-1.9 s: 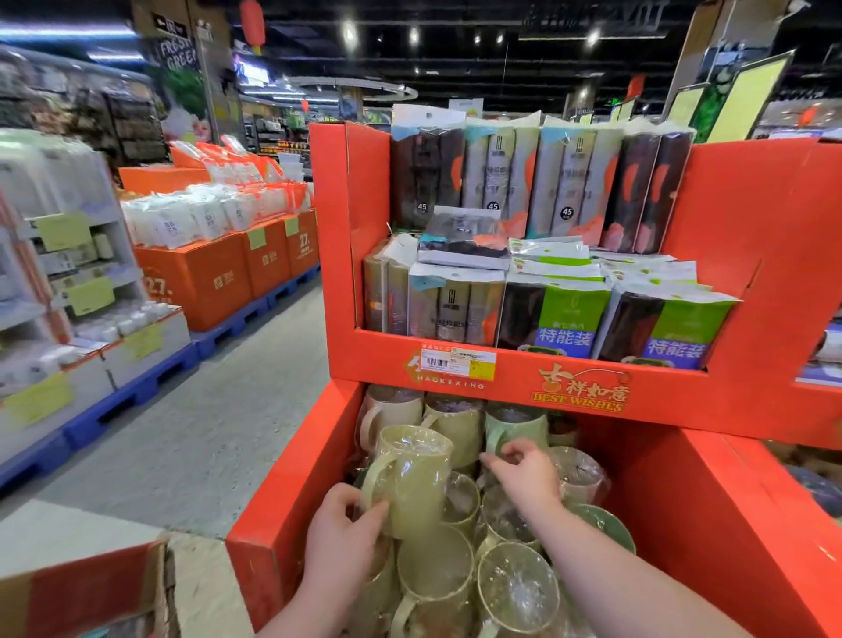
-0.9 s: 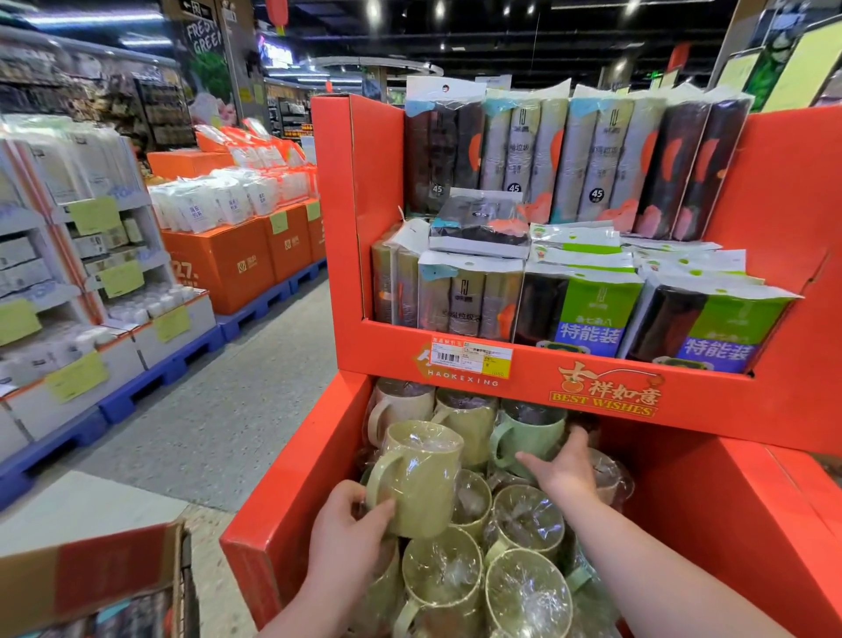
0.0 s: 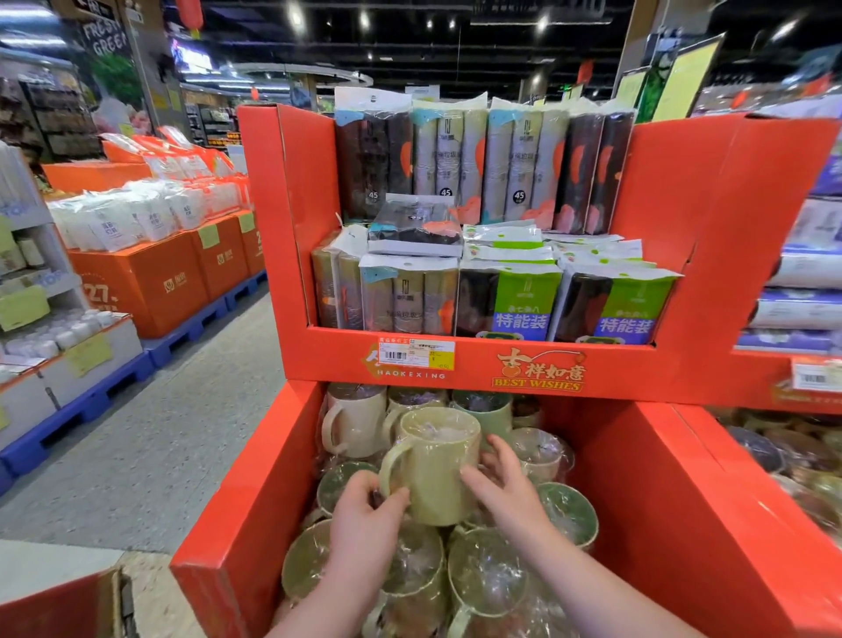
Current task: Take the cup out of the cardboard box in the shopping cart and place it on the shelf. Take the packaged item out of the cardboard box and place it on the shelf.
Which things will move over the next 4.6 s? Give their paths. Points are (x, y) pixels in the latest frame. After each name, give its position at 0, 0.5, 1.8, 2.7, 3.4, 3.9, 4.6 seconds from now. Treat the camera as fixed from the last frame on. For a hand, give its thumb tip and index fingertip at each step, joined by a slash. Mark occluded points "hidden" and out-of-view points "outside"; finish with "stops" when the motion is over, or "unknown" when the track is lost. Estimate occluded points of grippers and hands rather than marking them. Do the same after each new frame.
pale yellow mug in plastic wrap: (438, 463) (532, 464) (541, 430) stops
left hand: (404, 490)/(395, 500) (493, 503)/(477, 470) (458, 551)/(428, 492) (437, 571)/(421, 507) outside outside outside
right hand: (454, 467)/(480, 428) (503, 482)/(560, 435) (534, 450)/(562, 418) (533, 507)/(534, 473) outside outside outside

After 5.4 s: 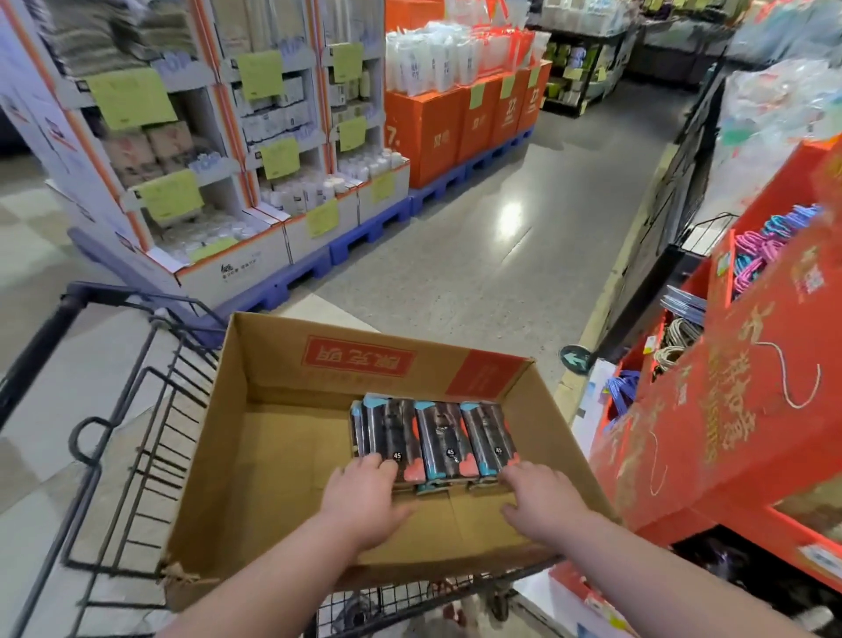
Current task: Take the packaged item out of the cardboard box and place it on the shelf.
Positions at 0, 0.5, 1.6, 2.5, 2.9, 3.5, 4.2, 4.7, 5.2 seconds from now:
pack of black trash bag rolls: (393, 438) (393, 438) (394, 444) (391, 456) (399, 447) (427, 426) (707, 493) outside outside
pack of black trash bag rolls: (445, 441) (445, 441) (441, 440) (442, 456) (462, 449) (526, 438) outside outside outside
left hand: (417, 498)/(399, 458) (405, 448)/(381, 425) (392, 456)/(375, 452) (388, 468)/(367, 463) (392, 457)/(378, 454) (413, 441)/(407, 431) (686, 510)/(681, 492) outside outside
right hand: (500, 499)/(496, 473) (484, 450)/(478, 443) (449, 462)/(454, 432) (447, 465)/(463, 456) (472, 445)/(484, 438) (545, 441)/(561, 430) outside outside outside

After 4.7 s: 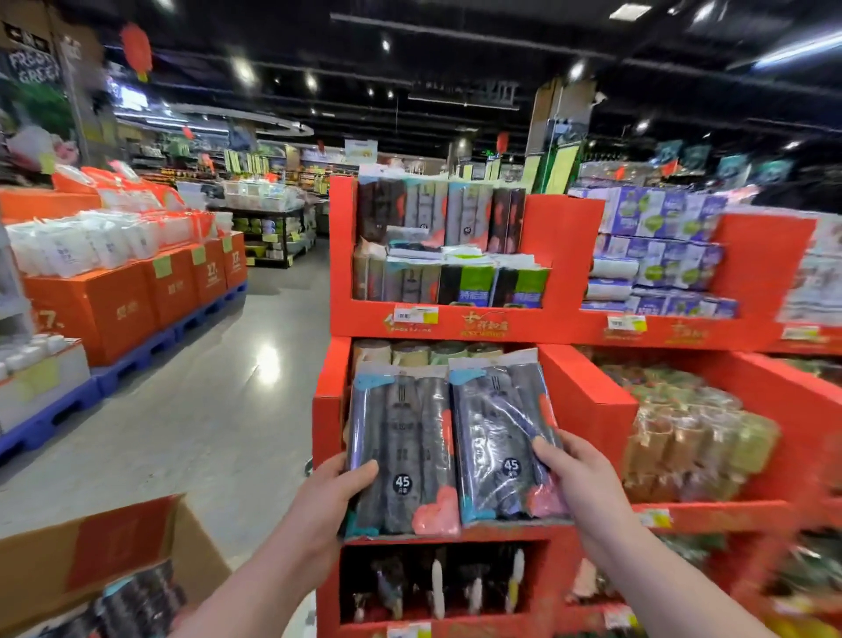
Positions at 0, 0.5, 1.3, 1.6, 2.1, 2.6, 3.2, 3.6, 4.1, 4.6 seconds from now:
pack of black trash bag rolls: (401, 451) (442, 382) (403, 254) (391, 248) (393, 245) (402, 244) (441, 229) (505, 218) (514, 231) (506, 244)
pack of black trash bag rolls: (505, 439) (529, 383) (495, 253) (486, 242) (463, 241) (455, 250) stops
left hand: (379, 469)/(385, 458) (424, 394)/(432, 388) (388, 258)/(395, 257) (378, 253)/(384, 252) (381, 250)/(387, 248) (391, 249)/(396, 248) (428, 236)/(434, 231) (481, 223)/(464, 205) (477, 258)/(463, 238) (478, 259)/(463, 238)
right hand: (532, 441)/(523, 433) (556, 381)/(549, 377) (507, 246)/(501, 248) (493, 229)/(498, 240) (474, 233)/(478, 242) (458, 252)/(469, 238) (468, 220)/(465, 219) (517, 220)/(528, 203) (528, 226)/(536, 216) (497, 251)/(505, 234)

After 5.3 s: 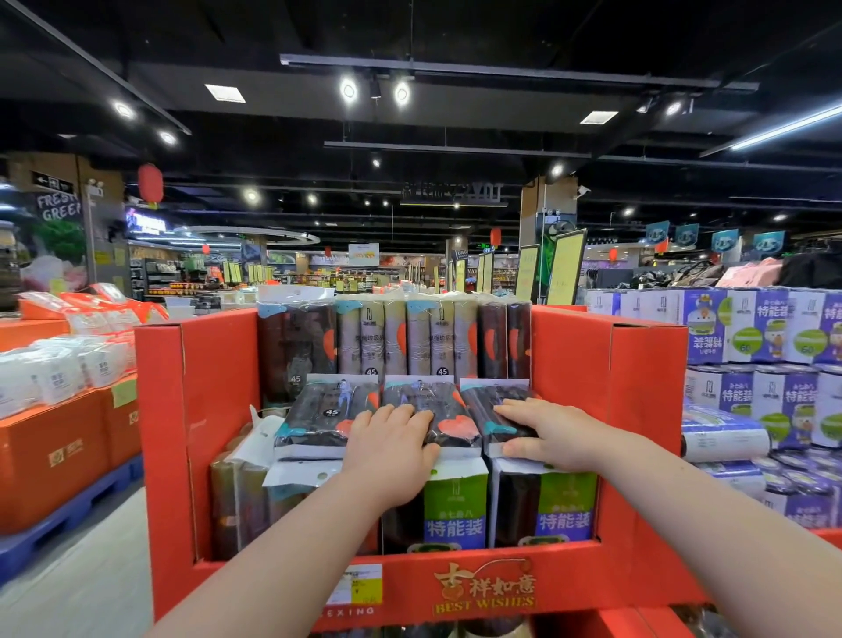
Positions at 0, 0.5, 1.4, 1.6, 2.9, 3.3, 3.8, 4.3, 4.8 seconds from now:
pack of black trash bag rolls: (504, 412) (492, 412) (490, 469) stops
left hand: (434, 434)/(431, 400) (438, 435)/(431, 405) outside outside unknown
right hand: (494, 445)/(490, 403) (491, 441)/(490, 406) outside outside unknown

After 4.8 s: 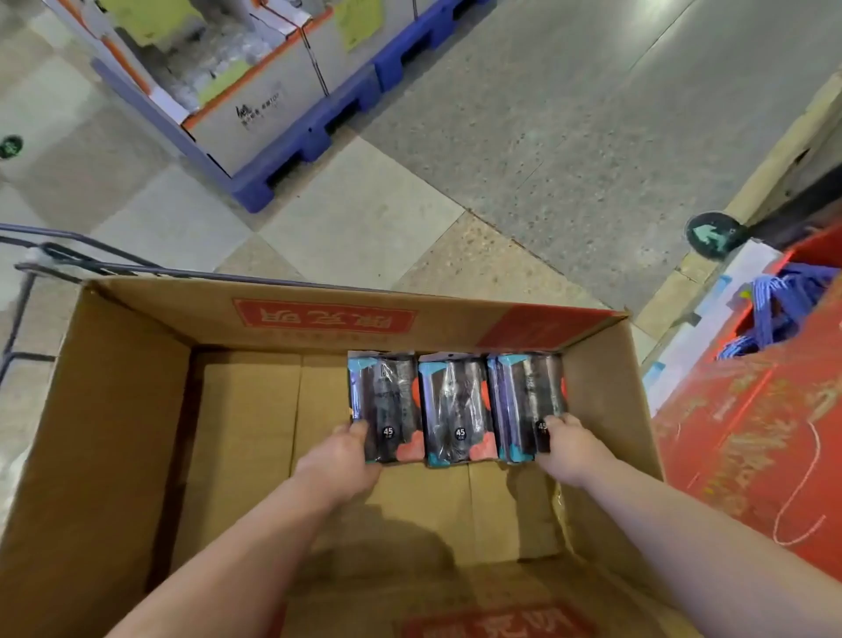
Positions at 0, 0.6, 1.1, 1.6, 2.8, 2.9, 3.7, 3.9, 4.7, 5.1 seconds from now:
pack of black trash bag rolls: (385, 406) (385, 406) (390, 410) (393, 429) (419, 529) (442, 553) outside hidden hidden hidden
pack of black trash bag rolls: (529, 405) (528, 406) (521, 413) (514, 417) (595, 593) outside hidden hidden hidden hidden
left hand: (380, 464)/(367, 424) (382, 427)/(364, 418) (386, 427)/(365, 422) (392, 447)/(370, 440) (378, 564)/(384, 521) (396, 589)/(400, 540) unknown
right hand: (536, 453)/(543, 422) (515, 445)/(542, 408) (516, 438)/(551, 429) (510, 443)/(535, 436) outside/(660, 597) outside unknown

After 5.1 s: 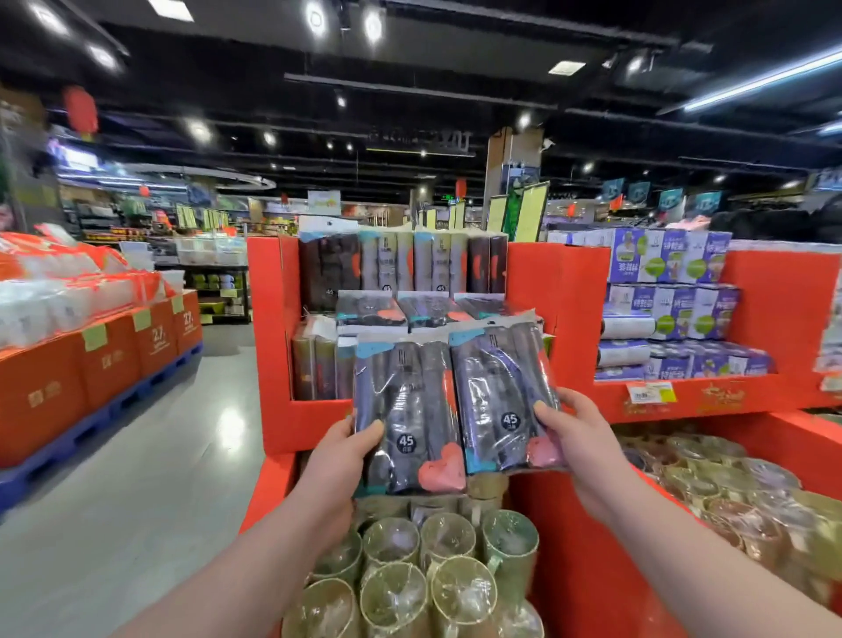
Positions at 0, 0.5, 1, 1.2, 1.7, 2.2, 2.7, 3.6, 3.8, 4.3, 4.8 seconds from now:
pack of black trash bag rolls: (407, 414) (370, 349) (351, 327) (354, 325) (360, 328) (366, 330) (423, 289) (494, 279) (489, 289) stops
pack of black trash bag rolls: (507, 396) (468, 317) (437, 280) (430, 273) (431, 291) (431, 292) (435, 291) (442, 289) stops
left hand: (385, 422)/(383, 416) (348, 356)/(353, 359) (335, 337)/(345, 338) (339, 334)/(346, 338) (346, 336)/(353, 337) (352, 336)/(358, 336) (406, 299)/(409, 297) (465, 310)/(439, 283) (464, 311)/(438, 283) (449, 304)/(442, 282) (448, 305)/(441, 285)
right hand: (531, 406)/(539, 387) (486, 322)/(484, 316) (455, 277)/(462, 274) (452, 273)/(459, 275) (430, 288)/(433, 282) (433, 319)/(430, 285) (451, 281)/(455, 250) (517, 268)/(514, 248) (504, 276)/(499, 274) (488, 308)/(478, 284) (481, 307)/(475, 282)

